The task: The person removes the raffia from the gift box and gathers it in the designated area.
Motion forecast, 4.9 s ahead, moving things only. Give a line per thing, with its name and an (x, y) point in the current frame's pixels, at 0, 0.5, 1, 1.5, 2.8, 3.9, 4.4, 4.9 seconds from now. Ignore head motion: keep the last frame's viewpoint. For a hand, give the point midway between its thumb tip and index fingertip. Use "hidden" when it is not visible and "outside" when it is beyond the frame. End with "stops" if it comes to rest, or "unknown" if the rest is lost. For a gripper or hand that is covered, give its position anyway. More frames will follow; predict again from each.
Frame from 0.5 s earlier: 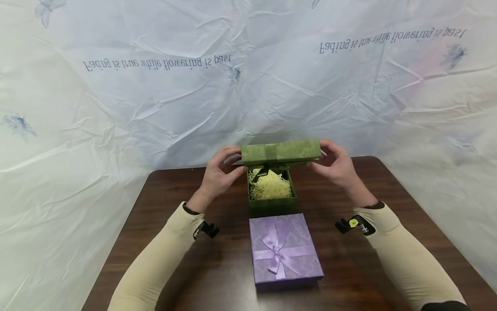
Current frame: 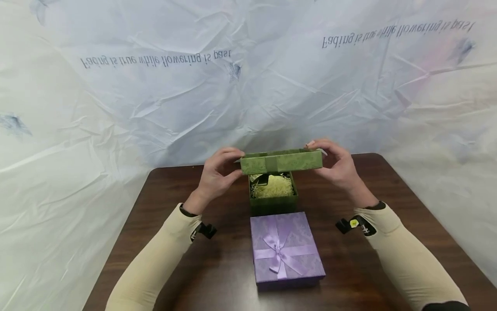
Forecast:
green gift box lid with bow: (281, 162) (282, 164) (283, 165) (284, 168) (281, 170) (284, 174) (285, 171) (288, 171)
left hand: (244, 163) (246, 164) (245, 166) (244, 170) (243, 175) (246, 178) (245, 170) (250, 170)
right hand: (312, 157) (314, 161) (316, 165) (317, 168) (319, 153) (315, 166) (317, 162) (319, 163)

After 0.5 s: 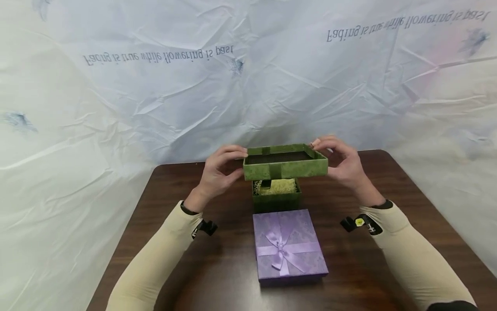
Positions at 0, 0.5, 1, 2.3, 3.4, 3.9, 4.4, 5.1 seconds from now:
green gift box lid with bow: (284, 162) (285, 163) (286, 166) (284, 168) (286, 172) (288, 169) (291, 169) (277, 169)
left hand: (248, 162) (247, 164) (246, 168) (245, 173) (248, 176) (247, 168) (252, 168) (243, 166)
right hand: (317, 158) (320, 162) (321, 166) (323, 150) (318, 163) (321, 160) (323, 160) (307, 161)

